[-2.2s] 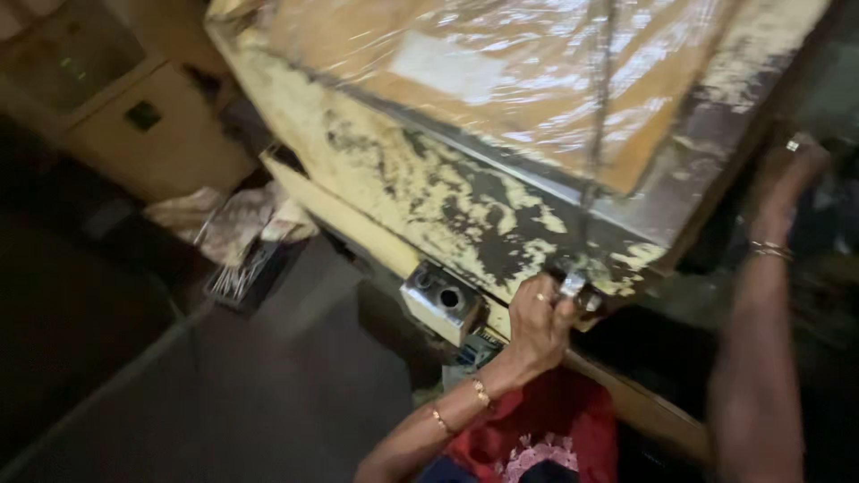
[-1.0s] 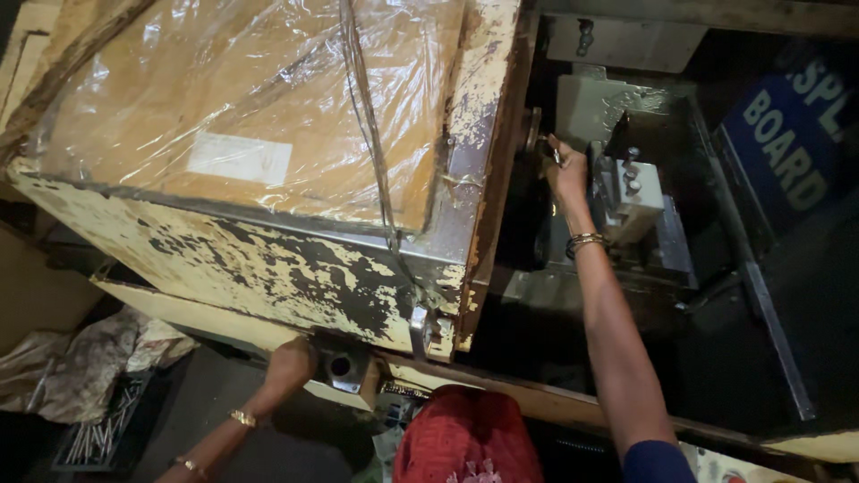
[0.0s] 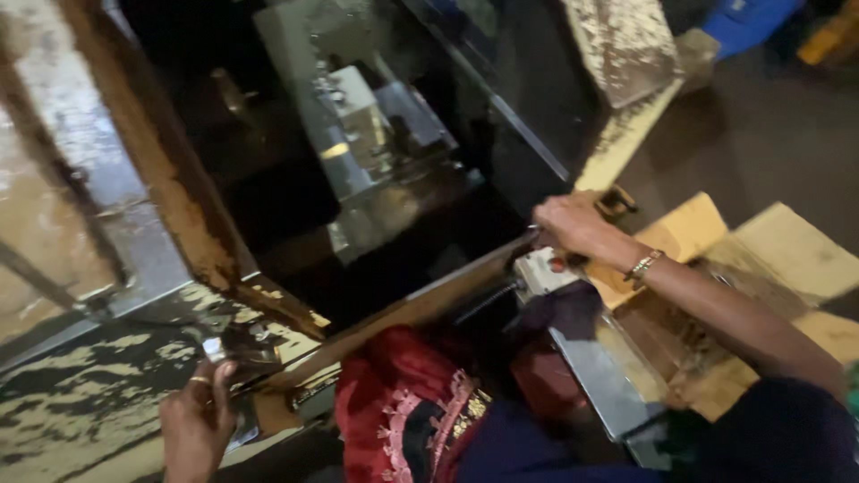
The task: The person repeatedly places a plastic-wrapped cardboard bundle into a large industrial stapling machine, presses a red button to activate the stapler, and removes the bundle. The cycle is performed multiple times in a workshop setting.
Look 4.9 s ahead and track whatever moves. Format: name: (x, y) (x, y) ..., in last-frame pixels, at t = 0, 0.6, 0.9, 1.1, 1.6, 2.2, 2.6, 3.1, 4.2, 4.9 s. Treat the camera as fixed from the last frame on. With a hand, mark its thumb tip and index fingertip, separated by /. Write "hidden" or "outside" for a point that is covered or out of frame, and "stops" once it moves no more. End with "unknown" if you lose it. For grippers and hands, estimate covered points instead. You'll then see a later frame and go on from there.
sliding machine door with plastic-wrapped cardboard cover: (87, 248) (137, 223) (121, 218) (138, 200) (175, 183) (100, 211) stops
small metal pin: hidden hidden (541, 264) (529, 303) hidden hidden hidden hidden hidden hidden
left hand: (231, 366)/(231, 357) (369, 299)/(369, 296) (428, 261)/(421, 268) (451, 249)/(440, 258) (449, 249)/(437, 259) (192, 282)/(120, 238) outside (2, 186)/outside outside outside
right hand: (539, 243)/(547, 233) (558, 269)/(565, 255) (535, 270)/(518, 248) (529, 305)/(507, 276) (768, 457)/(778, 427) (406, 296)/(391, 261) (44, 116)/outside (66, 115)/outside (69, 121)/(85, 3) (67, 122)/(80, 3)

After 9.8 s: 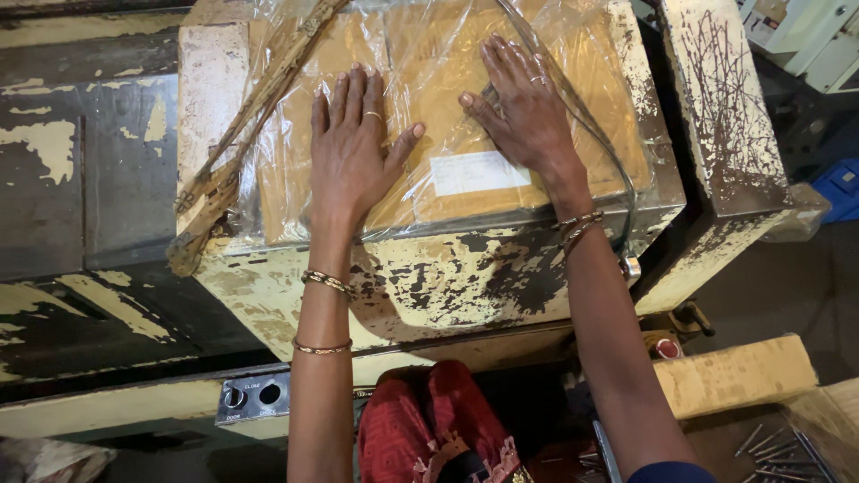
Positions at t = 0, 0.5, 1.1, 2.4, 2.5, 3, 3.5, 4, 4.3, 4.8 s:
sliding machine door with plastic-wrapped cardboard cover: (432, 157) (432, 157) (432, 157) (432, 157) (422, 154) (424, 150) (277, 173) (228, 190) (220, 186) (232, 179)
left hand: (420, 125)/(369, 73) (420, 123)/(370, 71) (422, 123)/(373, 71) (610, 273)/(580, 275) (627, 277)/(613, 275) (629, 268)/(625, 283) (473, 283)/(478, 308) (436, 298)/(437, 314) stops
right hand: (461, 100)/(488, 42) (462, 98)/(489, 41) (464, 100)/(491, 42) (730, 406)/(745, 411) (720, 418)/(730, 415) (765, 421)/(777, 422) (719, 292)/(692, 283) (484, 150)/(478, 145) (458, 128)/(454, 133) (462, 131)/(459, 134)

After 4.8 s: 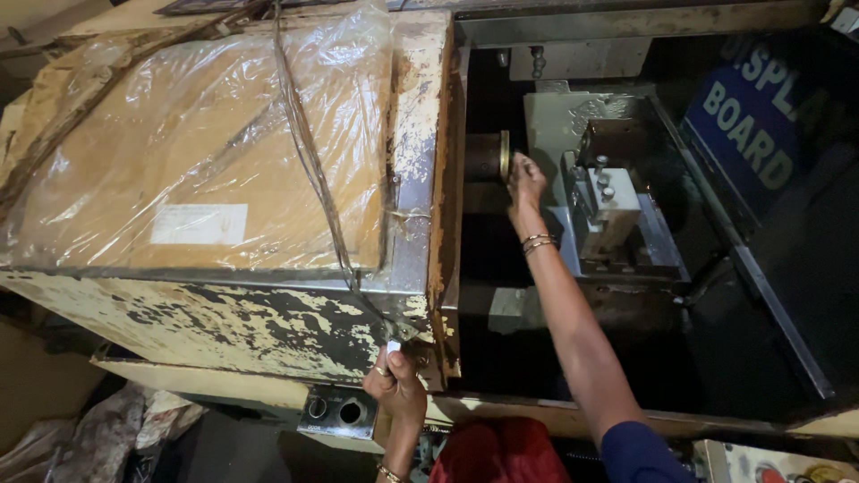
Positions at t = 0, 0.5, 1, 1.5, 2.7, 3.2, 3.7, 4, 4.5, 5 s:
sliding machine door with plastic-wrapped cardboard cover: (228, 204) (224, 206) (230, 204) (227, 204) (226, 228) (226, 228) (257, 213) (354, 230) (434, 238) (459, 223)
small metal pin: (518, 171) (524, 183) (534, 166) (543, 168) (535, 176) (529, 183) (541, 228) (581, 267) (667, 348) (788, 464)
left hand: (392, 351)/(403, 365) (387, 352)/(403, 364) (387, 352)/(403, 366) (395, 353)/(407, 366) (317, 417)/(316, 411) (318, 409)/(313, 405) (374, 366)/(377, 374) (375, 348)/(378, 346) (490, 367)/(496, 361) (643, 383)/(637, 384)
right hand: (519, 156)/(517, 159) (549, 155)/(530, 155) (542, 145)/(526, 150) (526, 151)/(528, 155) (523, 180)/(526, 159) (513, 186)/(521, 162) (527, 243)/(532, 213) (724, 396)/(743, 391) outside/(803, 481) (744, 473)/(748, 429)

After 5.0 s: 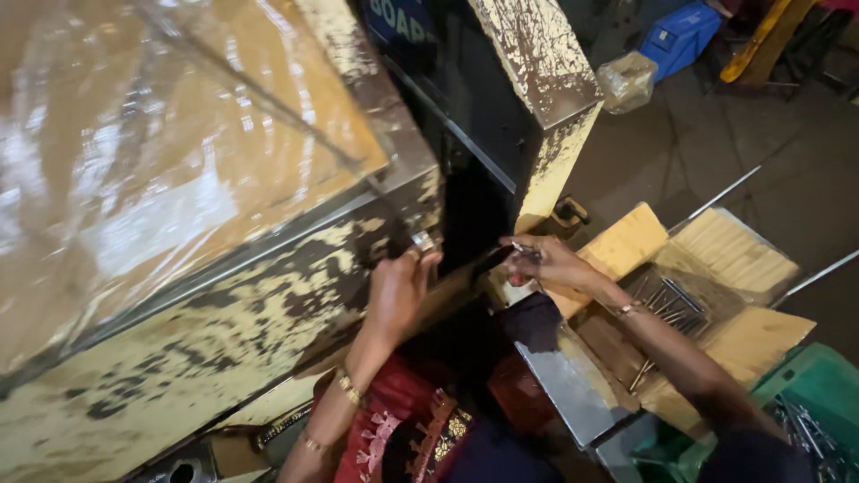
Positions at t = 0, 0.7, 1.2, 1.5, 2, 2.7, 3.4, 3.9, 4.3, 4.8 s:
sliding machine door with plastic-wrapped cardboard cover: (181, 208) (156, 207) (77, 241) stops
left hand: (429, 256)/(427, 260) (450, 231)/(432, 250) (361, 294)/(319, 257) (90, 206)/outside (75, 197)/outside (71, 199)/outside (80, 199)/outside stops
right hand: (511, 272)/(502, 246) (699, 376)/(686, 342) (559, 307)/(580, 301) (182, 173)/(160, 95) (148, 139)/(146, 48) (138, 141)/(146, 50) (144, 146)/(152, 53) (131, 148)/(147, 55) stops

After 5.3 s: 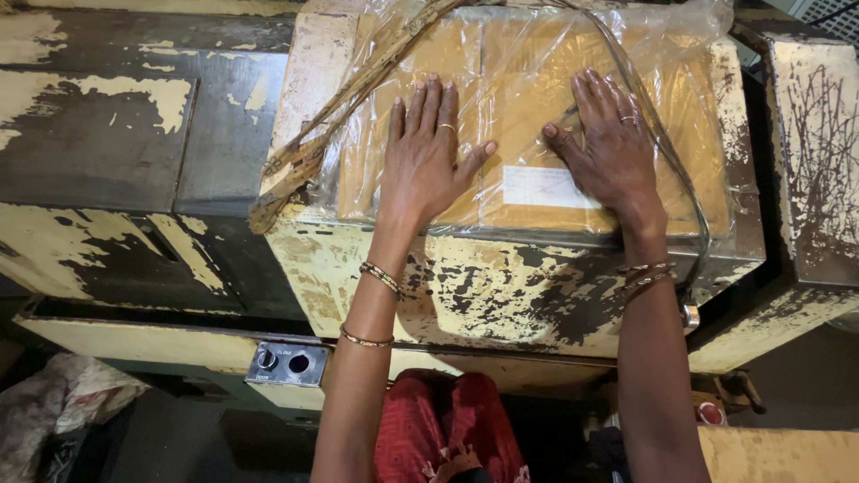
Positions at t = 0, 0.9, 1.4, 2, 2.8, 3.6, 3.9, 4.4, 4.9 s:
left hand: (494, 143)/(444, 84) (494, 143)/(444, 85) (494, 142)/(444, 85) (493, 142)/(443, 84) (494, 142)/(443, 84) (493, 141)/(443, 82) (493, 141)/(443, 83) (497, 141)/(445, 84) (504, 145)/(463, 89)

